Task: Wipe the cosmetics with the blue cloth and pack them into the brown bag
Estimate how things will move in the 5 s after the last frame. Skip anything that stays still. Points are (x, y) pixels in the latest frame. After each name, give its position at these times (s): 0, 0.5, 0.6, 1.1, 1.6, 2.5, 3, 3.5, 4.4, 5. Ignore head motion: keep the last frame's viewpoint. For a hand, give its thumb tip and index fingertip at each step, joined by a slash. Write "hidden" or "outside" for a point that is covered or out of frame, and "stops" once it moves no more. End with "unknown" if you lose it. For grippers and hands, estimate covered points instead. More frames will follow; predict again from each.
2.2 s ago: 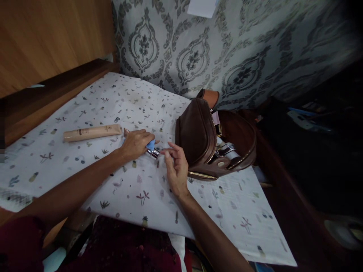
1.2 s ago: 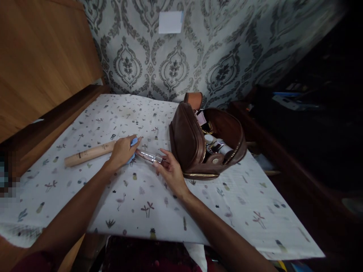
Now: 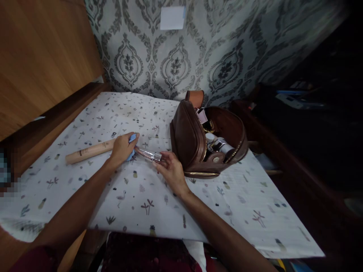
shiny metallic pink cosmetic tube: (145, 154) (146, 154) (146, 154) (145, 155) (144, 156) (143, 157) (143, 156) (143, 156) (145, 156) (155, 162)
blue cloth: (132, 142) (132, 142) (132, 142) (133, 141) (133, 140) (133, 140) (133, 140) (132, 140) (138, 143) (153, 158)
left hand: (138, 134)/(136, 144) (139, 134)/(135, 144) (138, 134)/(135, 144) (138, 133)/(135, 144) (139, 134)/(136, 144) (138, 133)/(136, 142) (139, 133)/(136, 143) (138, 133)/(136, 143) (141, 139)/(139, 144) (157, 155)/(153, 157)
right hand: (153, 163)/(159, 154) (155, 162)/(156, 154) (155, 161)/(157, 153) (150, 168)/(156, 151) (157, 156)/(154, 169) (149, 169)/(155, 159) (151, 161)/(155, 162) (155, 158)/(156, 170) (151, 161)/(157, 170) (149, 164)/(156, 170)

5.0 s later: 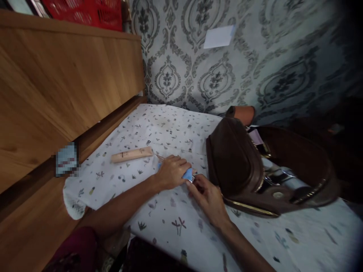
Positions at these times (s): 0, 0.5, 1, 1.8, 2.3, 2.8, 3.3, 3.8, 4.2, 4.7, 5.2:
shiny metallic pink cosmetic tube: (192, 179) (183, 173) (184, 173) (184, 167) (194, 176) (194, 174) (195, 171) (201, 169) (191, 179) (188, 173) (258, 163)
blue cloth: (188, 175) (177, 163) (177, 161) (170, 158) (175, 173) (180, 169) (175, 172) (176, 177) (177, 181) (175, 176) (206, 168)
left hand: (192, 172)/(187, 172) (183, 164)/(178, 166) (181, 160)/(178, 161) (176, 151)/(173, 155) (187, 167)/(185, 167) (189, 165)/(186, 166) (187, 157)/(181, 165) unknown
right hand: (186, 180)/(191, 188) (187, 182)/(191, 173) (187, 177)/(191, 172) (191, 178)/(196, 171) (193, 183)/(192, 177) (190, 182)/(194, 171) (204, 184)/(201, 168) (203, 182)/(195, 172) (200, 176)/(191, 189) (192, 183)/(193, 186) (282, 182)/(260, 187)

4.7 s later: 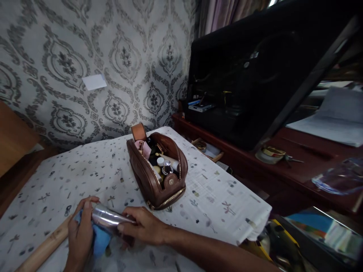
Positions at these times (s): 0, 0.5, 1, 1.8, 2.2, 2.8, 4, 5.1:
shiny metallic pink cosmetic tube: (111, 221) (135, 182) (164, 143) (157, 146) (153, 145) (154, 145) hidden (164, 152)
beige cosmetic tube: (48, 246) (48, 246) (48, 246) (48, 246) (48, 246) (48, 246) (48, 246) (26, 267)
blue cloth: (99, 238) (117, 206) (111, 166) (125, 178) (126, 178) (126, 178) (127, 178) (77, 246)
left hand: (90, 199)/(97, 203) (111, 172)/(117, 170) (142, 155)/(150, 148) (141, 156)/(149, 148) (141, 156)/(149, 148) (140, 156)/(148, 149) (142, 153)/(148, 146) (65, 232)/(69, 228)
right hand: (115, 230)/(122, 229) (144, 191)/(147, 196) (170, 150)/(169, 148) (164, 150)/(164, 151) (157, 154)/(158, 148) (157, 153)/(156, 146) (159, 162)/(155, 163) (117, 236)/(112, 242)

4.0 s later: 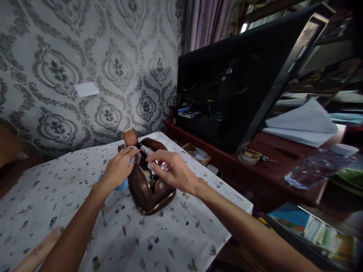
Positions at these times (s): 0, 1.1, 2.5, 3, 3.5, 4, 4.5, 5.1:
beige cosmetic tube: (39, 253) outside (52, 255) (79, 240) (86, 241) (83, 240) (73, 254) (79, 237)
blue cloth: (118, 184) (62, 262) outside (16, 257) (82, 219) (78, 216) (72, 224) (64, 242)
left hand: (133, 158)/(139, 151) (48, 246)/(53, 242) outside (20, 252)/(35, 241) (64, 215)/(75, 226) (63, 217)/(79, 214) (62, 220)/(63, 236) (61, 228)/(77, 211)
right hand: (148, 166)/(144, 167) (106, 245)/(101, 253) (89, 252)/(77, 239) (106, 239)/(100, 217) (108, 243)/(99, 220) (105, 236)/(106, 219) (103, 243)/(104, 223) (111, 235)/(104, 220)

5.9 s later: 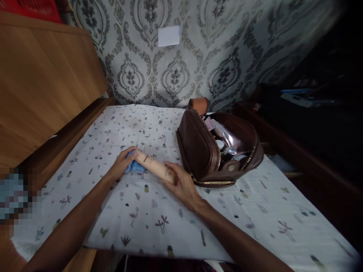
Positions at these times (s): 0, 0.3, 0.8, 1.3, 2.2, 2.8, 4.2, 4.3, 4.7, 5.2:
beige cosmetic tube: (155, 167) (154, 168) (153, 172) (164, 169) (138, 172) (147, 172) (145, 173) (145, 173) (154, 172) (153, 172)
blue cloth: (135, 165) (136, 164) (137, 162) (156, 168) (160, 154) (133, 158) (126, 167) (125, 166) (138, 170) (140, 162)
left hand: (139, 152)/(140, 155) (138, 152)/(141, 153) (138, 149)/(141, 150) (166, 172)/(161, 155) (162, 178)/(166, 161) (133, 171)/(139, 161) (132, 179)/(134, 165) (130, 178)/(132, 168) (140, 181)/(143, 175) (138, 177)/(145, 164)
right hand: (163, 179)/(162, 163) (163, 175)/(160, 167) (164, 174)/(160, 179) (165, 176)/(163, 178) (167, 171)/(171, 168) (165, 172)/(166, 166) (162, 179)/(160, 164) (162, 178)/(160, 163) (162, 177)/(160, 167) (161, 177)/(161, 169)

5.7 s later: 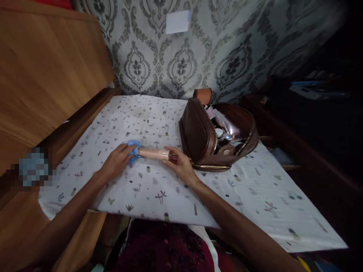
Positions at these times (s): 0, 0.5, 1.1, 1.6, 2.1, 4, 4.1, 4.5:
beige cosmetic tube: (152, 153) (138, 148) (155, 152) (142, 148) (154, 151) (147, 147) (149, 144) (161, 137)
blue cloth: (133, 150) (153, 144) (133, 144) (159, 145) (137, 143) (138, 133) (148, 136) (161, 151)
left hand: (133, 153)/(137, 147) (151, 158)/(160, 148) (137, 151)/(139, 142) (153, 162)/(166, 152) (140, 152)/(142, 143) (138, 133)/(137, 131) (145, 139)/(145, 136) (166, 149)/(166, 143)
right hand: (162, 161)/(163, 149) (163, 158)/(164, 153) (163, 159)/(165, 151) (162, 159)/(164, 154) (165, 155)/(165, 150) (161, 160)/(162, 153) (162, 158)/(164, 152) (167, 154)/(169, 147)

